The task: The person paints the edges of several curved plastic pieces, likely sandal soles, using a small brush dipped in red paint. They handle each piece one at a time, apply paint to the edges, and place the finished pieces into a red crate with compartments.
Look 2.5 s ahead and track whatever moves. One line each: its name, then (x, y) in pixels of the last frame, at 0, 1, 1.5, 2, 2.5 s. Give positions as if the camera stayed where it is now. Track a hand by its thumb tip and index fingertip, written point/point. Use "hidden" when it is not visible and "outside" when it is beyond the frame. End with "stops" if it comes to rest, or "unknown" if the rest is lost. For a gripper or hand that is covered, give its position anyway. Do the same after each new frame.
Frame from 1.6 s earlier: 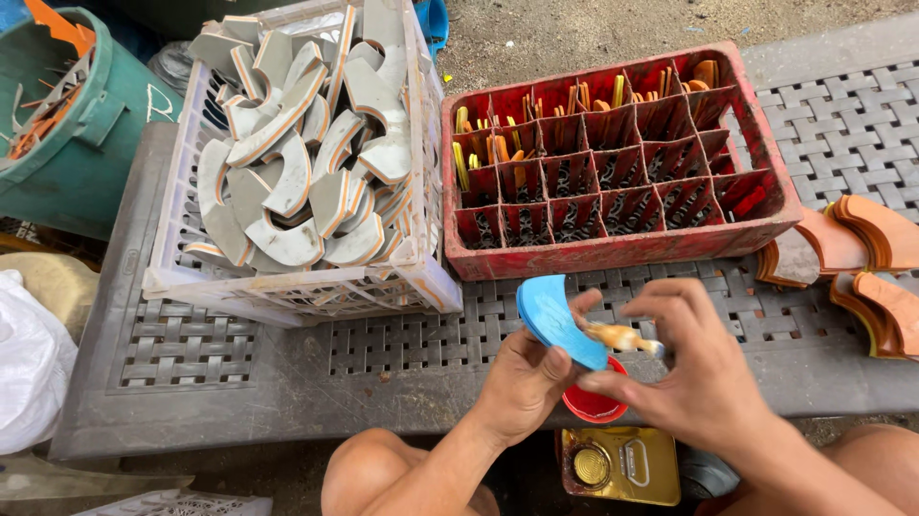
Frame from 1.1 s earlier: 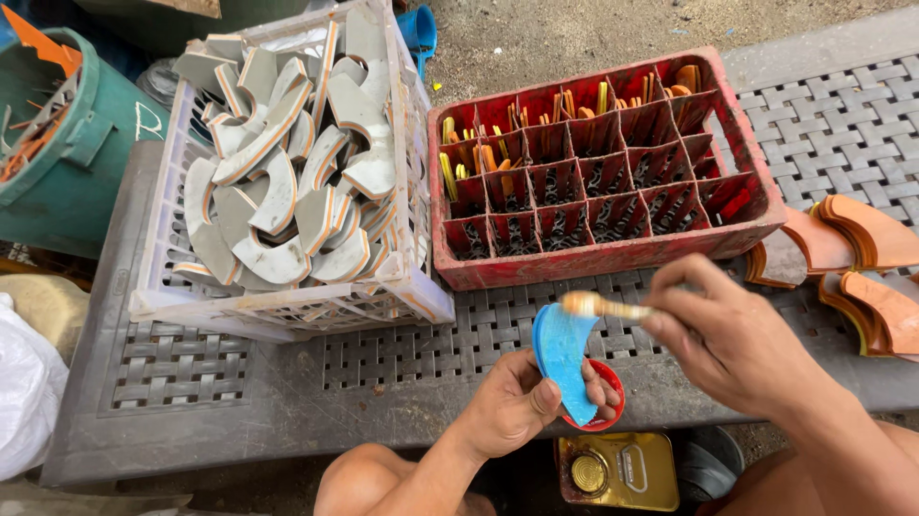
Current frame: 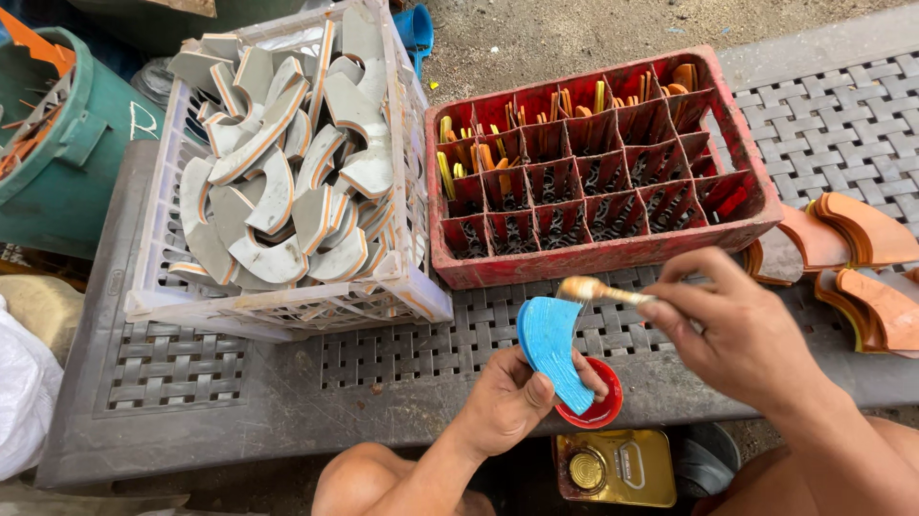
stack of blue curved pieces: (551, 351) (533, 321) (536, 318) (556, 331) (536, 320)
blue and white toothbrush: (626, 297) (630, 306) (606, 304) (607, 326) (626, 304)
left hand: (546, 388)/(587, 374) (541, 352)/(517, 320) (535, 354)/(515, 322) (544, 368)/(527, 328) (534, 356)/(512, 324)
right hand: (644, 325)/(646, 309) (646, 317)/(655, 297) (615, 328)/(626, 317) (625, 320)/(636, 304) (629, 330)/(636, 312)

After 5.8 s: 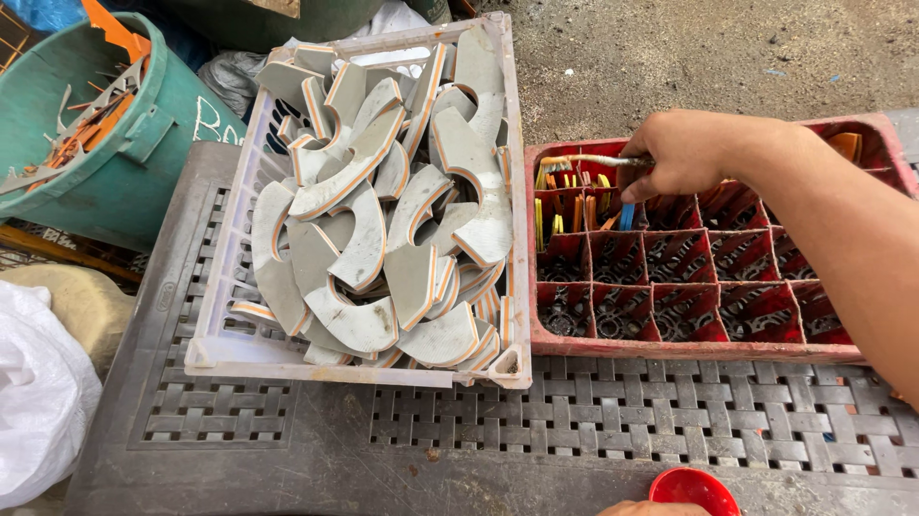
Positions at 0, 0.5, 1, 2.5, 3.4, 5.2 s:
blue and white toothbrush: (603, 161) (600, 205) (598, 198) (588, 204) (599, 198) (601, 218)
right hand: (628, 201)/(631, 180) (637, 218)/(635, 201) (646, 213)/(642, 204) (615, 230)/(616, 213) (628, 232)/(631, 208) (622, 239)/(615, 211)

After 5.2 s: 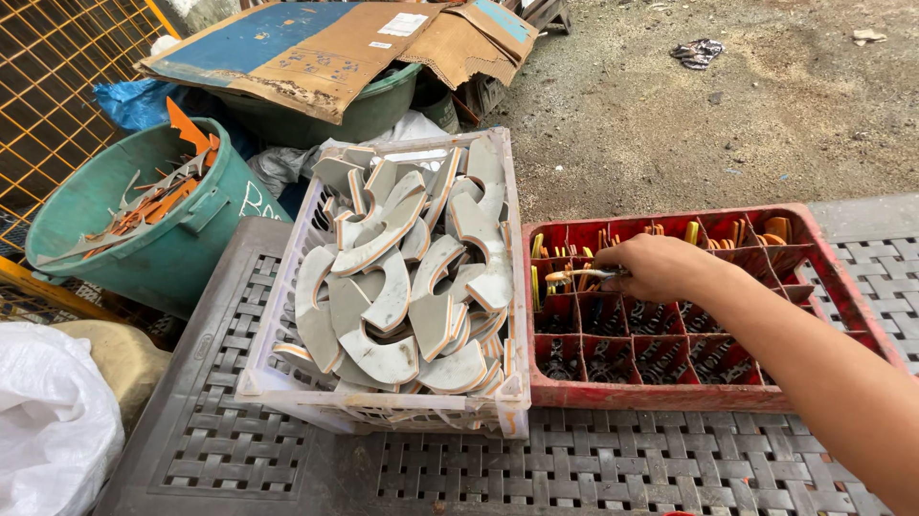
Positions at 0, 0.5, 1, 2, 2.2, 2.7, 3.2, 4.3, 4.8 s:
stack of blue curved pieces: hidden hidden (613, 291) (613, 291) (607, 291) (602, 289) (597, 287) (674, 422) (657, 376)
blue and white toothbrush: (589, 272) (577, 262) (646, 266) outside stops
orange curved piece: hidden hidden hidden hidden hidden hidden hidden (621, 405) (606, 419)
right hand: (607, 289)/(601, 267) (616, 287)/(607, 265) (675, 300)/(672, 287) (712, 381)/(702, 356) (616, 285)/(619, 272) (606, 284)/(601, 276) (603, 270)/(603, 261) (713, 406)/(687, 390) (689, 352)/(660, 340)

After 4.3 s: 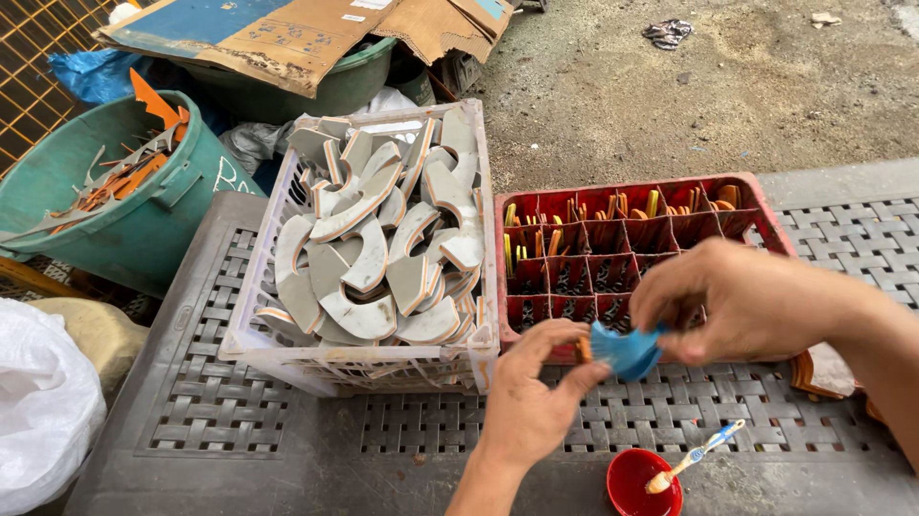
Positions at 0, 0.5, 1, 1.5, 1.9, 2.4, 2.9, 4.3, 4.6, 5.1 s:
stack of blue curved pieces: (625, 351) (612, 314) (584, 324) (611, 371) (613, 371) (617, 376) (618, 379) (621, 385) stops
orange curved piece: (583, 347) (569, 361) (568, 359) (599, 409) (607, 412) (611, 416) (612, 419) stops
left hand: (610, 373)/(591, 334) (597, 365)/(562, 325) (605, 371)/(581, 353) (615, 426)/(597, 407) (618, 431)/(596, 411) (619, 434)/(598, 419) (621, 436)/(597, 420) (622, 445)/(600, 426) stops
right hand: (663, 346)/(642, 334) (644, 300)/(620, 291) (603, 315)/(577, 277) (566, 240)/(557, 231) (566, 246)/(557, 238) (561, 246)/(564, 227) (556, 244)/(559, 233) (555, 242)/(557, 231) (557, 240)/(561, 232) (572, 229)/(572, 217)

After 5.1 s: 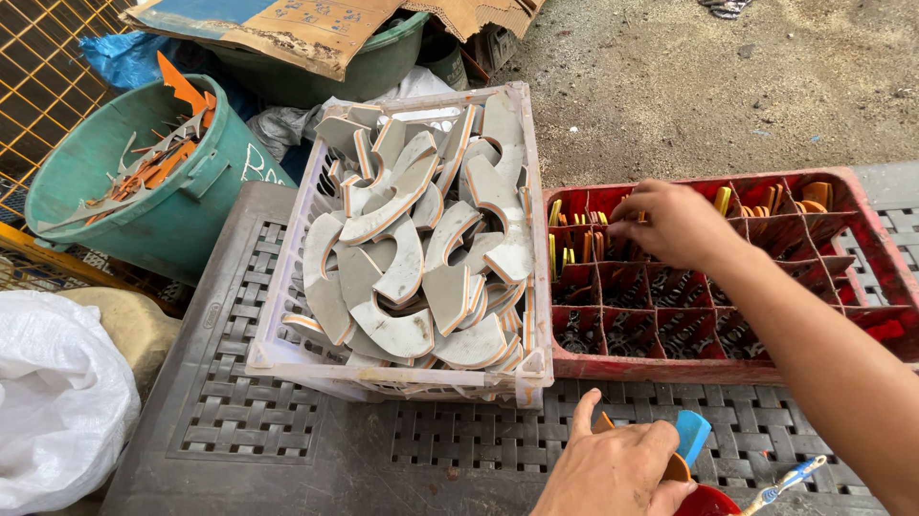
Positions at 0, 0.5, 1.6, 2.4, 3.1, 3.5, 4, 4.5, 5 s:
stack of blue curved pieces: (691, 436) (689, 437) (659, 428) (635, 428) (644, 431) (641, 434) (638, 438) (649, 445) (660, 450)
orange curved piece: (673, 466) (673, 469) hidden (564, 457) (570, 462) (570, 464) (569, 467) (569, 469) hidden
left hand: (686, 492)/(653, 464) (682, 484)/(656, 457) (639, 479)/(635, 450) (640, 466)/(625, 433) (644, 475)/(629, 446) (638, 465)/(632, 442) (637, 466)/(631, 445) (636, 465)/(636, 437) (641, 475)/(634, 445)
right hand: (618, 234)/(617, 220) (646, 264)/(631, 266) (652, 250)/(634, 251) (646, 257)/(642, 264) (694, 249)/(650, 245) (687, 254)/(660, 249) (663, 245)/(651, 237) (675, 243)/(664, 240) (668, 238)/(678, 243)

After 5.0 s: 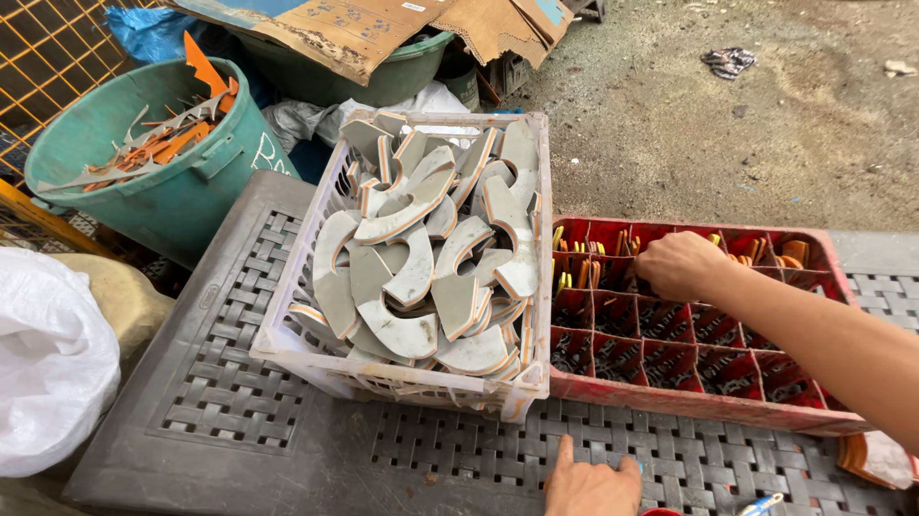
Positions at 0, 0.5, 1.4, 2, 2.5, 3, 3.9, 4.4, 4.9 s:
stack of blue curved pieces: (633, 476) (642, 483) (621, 418) (611, 432) (642, 400) (675, 349) (677, 382) stops
orange curved piece: hidden hidden hidden (544, 445) hidden hidden (734, 483) (697, 430) (737, 462)
orange curved piece: hidden hidden (769, 384) (760, 471) (773, 476) (796, 466) (817, 487) (792, 460) (809, 453)
left hand: (614, 496)/(610, 468) (632, 492)/(614, 478) (624, 463)/(611, 435) (595, 466)/(605, 449) (639, 440)/(629, 419) (688, 374)/(663, 344) (669, 431)/(703, 429) (639, 415)/(681, 419) (674, 427)/(692, 441)
right hand: (663, 273)/(671, 279) (652, 276)/(666, 283) (823, 383)/(813, 376) (784, 448)/(774, 448) (796, 449)/(786, 446) (829, 438)/(812, 436) outside (859, 479)/(857, 463) (865, 491)/(888, 481)

